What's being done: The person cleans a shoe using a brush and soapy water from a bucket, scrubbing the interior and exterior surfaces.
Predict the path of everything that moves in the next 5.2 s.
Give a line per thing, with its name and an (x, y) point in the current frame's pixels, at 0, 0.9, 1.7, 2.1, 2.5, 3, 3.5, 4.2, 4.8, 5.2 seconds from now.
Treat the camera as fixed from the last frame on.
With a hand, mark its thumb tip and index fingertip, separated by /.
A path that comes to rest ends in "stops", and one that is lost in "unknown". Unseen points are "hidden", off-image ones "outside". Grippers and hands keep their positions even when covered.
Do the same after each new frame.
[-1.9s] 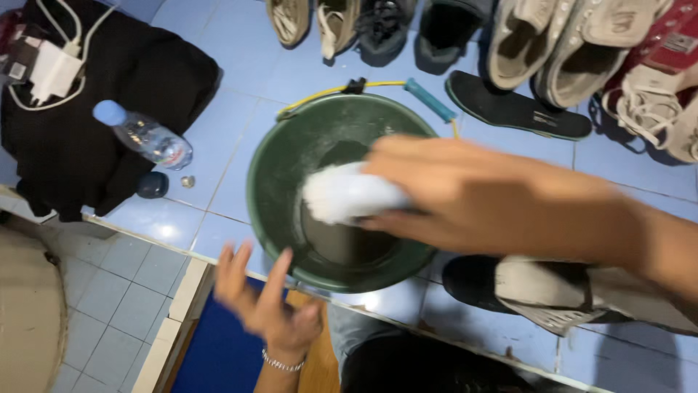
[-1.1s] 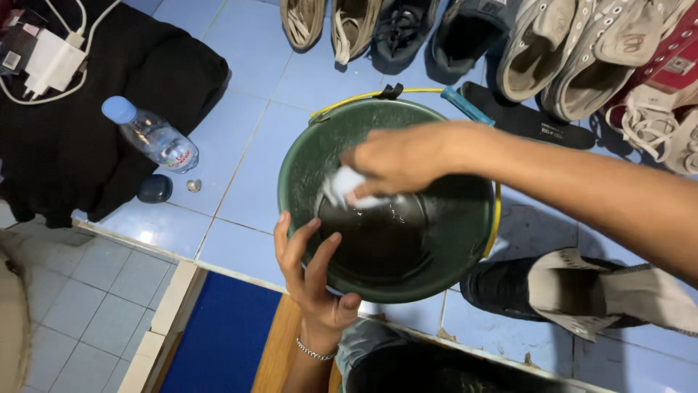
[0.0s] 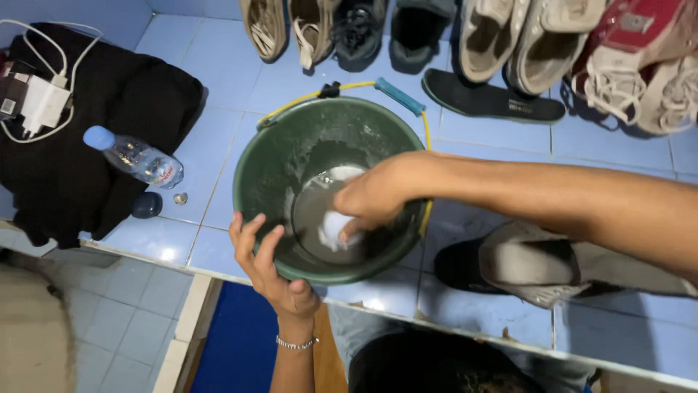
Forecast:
white scrub brush: (339, 227) (512, 270) (497, 258) (489, 264) (492, 261) (502, 251) (511, 255) (485, 269) (498, 274) (495, 272)
black high-top shoe with grey lining: (537, 265) (537, 265) (550, 260) (551, 271) (556, 266) (564, 264) (564, 259) (561, 261) (570, 265) (572, 266)
green bucket with yellow handle: (330, 191) (345, 187) stops
left hand: (295, 294)/(282, 236) (529, 333)/(475, 225) (508, 319)/(475, 236) (490, 306)/(475, 246) (489, 296)/(477, 237) (496, 301)/(478, 240) (501, 303)/(485, 241) (493, 305)/(490, 232) (505, 312)/(510, 232) (507, 302)/(508, 225)
right hand: (343, 249)/(362, 222) (532, 282)/(539, 292) (516, 260)/(501, 274) (513, 269)/(505, 293) (509, 271)/(511, 298) (538, 261)/(516, 280) (548, 268)/(523, 296) (501, 275)/(509, 287) (521, 279)/(519, 295) (513, 279)/(513, 295)

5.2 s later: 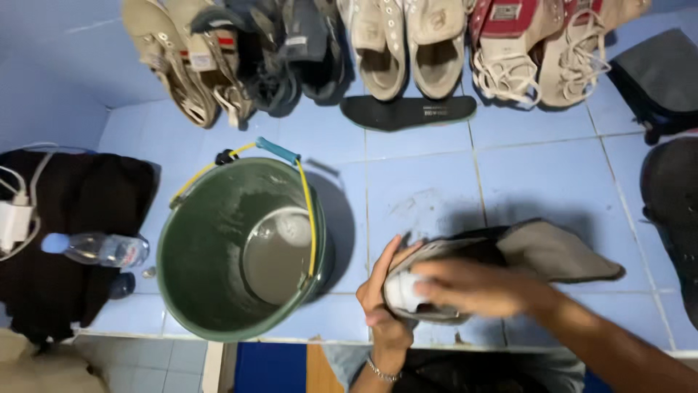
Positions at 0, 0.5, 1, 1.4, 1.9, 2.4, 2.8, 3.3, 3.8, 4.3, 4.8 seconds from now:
white scrub brush: (406, 289) (404, 276) (412, 286) (414, 284) (421, 290) (415, 293) (420, 286) (425, 297) (412, 284) (409, 276) (418, 281)
black high-top shoe with grey lining: (485, 265) (479, 262) (479, 271) (479, 273) (482, 278) (483, 272) (485, 274) (483, 280) stops
left hand: (370, 332)/(401, 244) (370, 287)/(405, 226) (352, 301)/(422, 231) (355, 301)/(423, 233) (356, 319)/(393, 254) (381, 329)/(400, 254) (376, 304)/(413, 241) (363, 314)/(408, 246) (372, 325)/(412, 256) (382, 339)/(402, 252) (372, 290)/(425, 251)
right hand: (417, 295)/(431, 307) (418, 277)/(414, 289) (420, 283)/(415, 294) (416, 285)/(408, 279) (426, 287)/(418, 281) (414, 297)/(438, 300) (420, 283)/(423, 291) (425, 305)/(449, 298) (426, 289)/(421, 290) (408, 286)/(427, 291) (424, 290)/(426, 299)

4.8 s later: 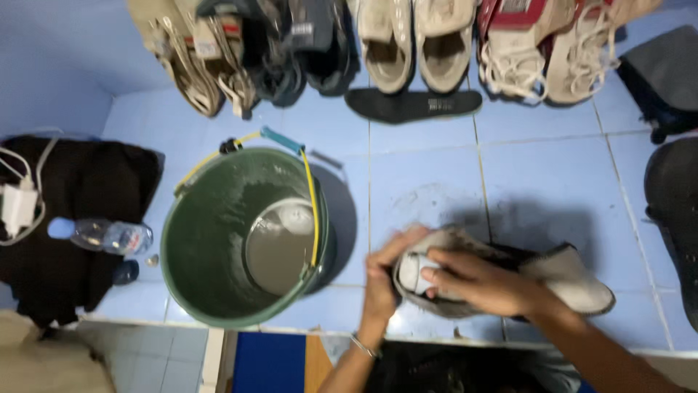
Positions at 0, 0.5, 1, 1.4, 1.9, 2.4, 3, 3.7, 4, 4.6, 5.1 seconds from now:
white scrub brush: (420, 273) (421, 281) (415, 280) (413, 279) (410, 280) (406, 281) (406, 270) (416, 289) (412, 277) (407, 289) (408, 295)
black high-top shoe with grey lining: (489, 273) (502, 278) (504, 272) (497, 273) (498, 274) (498, 269) (491, 273) (489, 264) (489, 262) (487, 265) (483, 270)
left hand: (374, 279)/(427, 243) (408, 299)/(426, 256) (392, 326)/(416, 255) (386, 326)/(406, 256) (378, 314)/(404, 254) (381, 313)/(405, 253) (373, 310)/(399, 249) (393, 326)/(417, 255) (388, 329)/(408, 254) (381, 329)/(406, 261) (383, 338)/(405, 266)
right hand: (425, 282)/(427, 291) (429, 288)/(442, 299) (422, 287)/(430, 296) (429, 285)/(423, 287) (426, 291)/(441, 301) (414, 292)/(432, 302) (415, 277)/(421, 292) (424, 304)/(451, 306) (425, 276)/(437, 288) (419, 296)/(437, 304) (425, 305)/(440, 310)

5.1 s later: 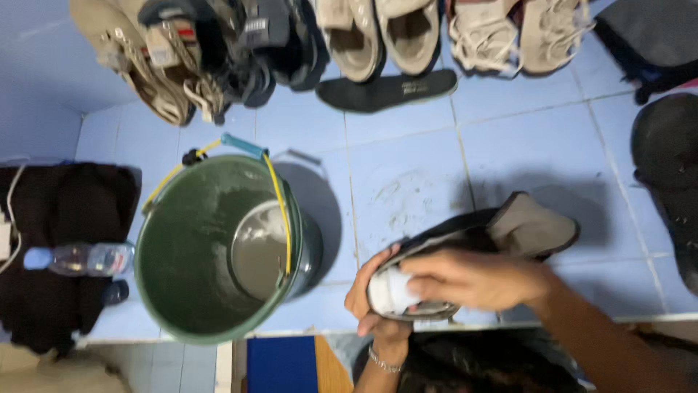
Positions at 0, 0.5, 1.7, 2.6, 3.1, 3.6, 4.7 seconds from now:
white scrub brush: (394, 289) (400, 277) (403, 276) (405, 271) (404, 286) (399, 286) (412, 280)
black high-top shoe with grey lining: (467, 258) (468, 251) (476, 248) (480, 247) (478, 250) (474, 252) (482, 236)
left hand: (367, 339)/(390, 259) (366, 332)/(390, 254) (389, 309)/(392, 251) (375, 317)/(395, 248) (380, 330)/(398, 255) (379, 331)/(397, 253) (393, 314)/(391, 238)
right hand: (410, 298)/(428, 302) (413, 278)/(402, 288) (415, 275)/(415, 282) (414, 277)/(432, 283) (412, 296)/(438, 298) (410, 293)/(439, 295) (410, 297)/(427, 301)

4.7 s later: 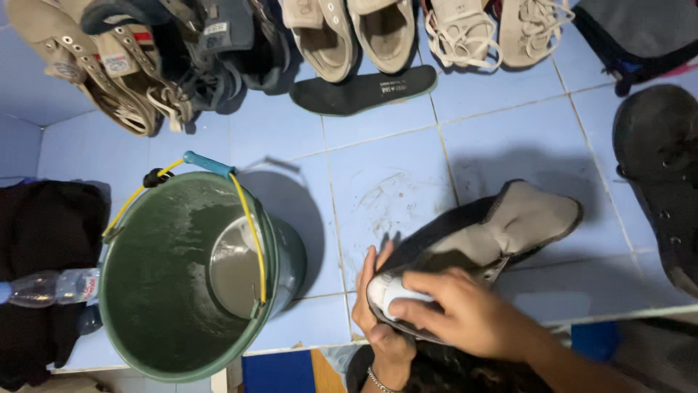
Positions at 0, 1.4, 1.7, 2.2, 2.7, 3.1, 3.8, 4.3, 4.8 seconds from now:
white scrub brush: (395, 297) (391, 290) (390, 287) (389, 289) (400, 256) (387, 259) (404, 245) (395, 248) (396, 277)
black high-top shoe with grey lining: (464, 251) (465, 246) (467, 245) (462, 236) (454, 236) (450, 234) (444, 227) (437, 225) (454, 236)
left hand: (374, 345)/(372, 255) (422, 300)/(389, 245) (416, 345)/(377, 246) (403, 331)/(369, 239) (391, 342)/(362, 255) (396, 328)/(363, 255) (415, 340)/(374, 258) (388, 325)/(371, 250) (367, 313)/(382, 251)
right hand: (394, 317)/(412, 318) (400, 309)/(422, 307) (399, 309)/(395, 299) (397, 308)/(412, 306) (413, 268)/(421, 274) (399, 265)/(405, 273) (407, 253)/(429, 262) (404, 254)/(425, 260) (400, 296)/(417, 300)

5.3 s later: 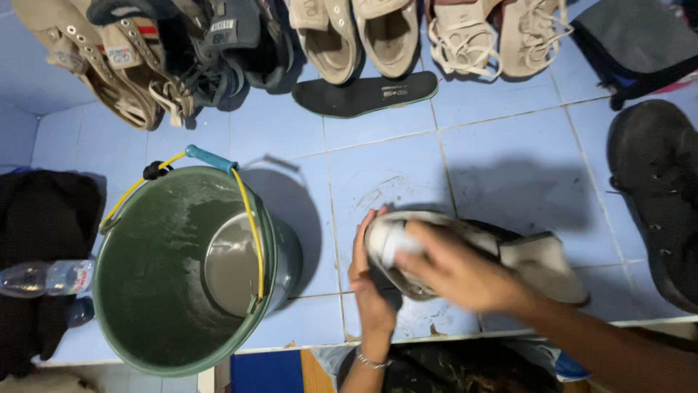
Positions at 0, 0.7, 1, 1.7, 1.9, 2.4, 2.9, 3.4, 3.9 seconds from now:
white scrub brush: (393, 242) (411, 290) (412, 298) (390, 287) (390, 280) (378, 293) (379, 280) stops
black high-top shoe with grey lining: (469, 258) (485, 264) (477, 271) (466, 274) (469, 275) (469, 284) stops
left hand: (353, 297)/(376, 222) (369, 314)/(411, 236) (352, 305)/(401, 233) (342, 320)/(384, 237) (345, 321)/(382, 238) (342, 335)/(369, 246) (352, 343)/(353, 253) (337, 346)/(328, 253) (341, 319)/(391, 248)
right hand: (399, 269)/(400, 269) (424, 298)/(443, 298) (412, 313)/(441, 310) (393, 295)/(406, 298) (397, 291)/(406, 293) (387, 303)/(401, 309) (383, 293)/(381, 294) (380, 300)/(386, 298) (387, 298)/(407, 303)

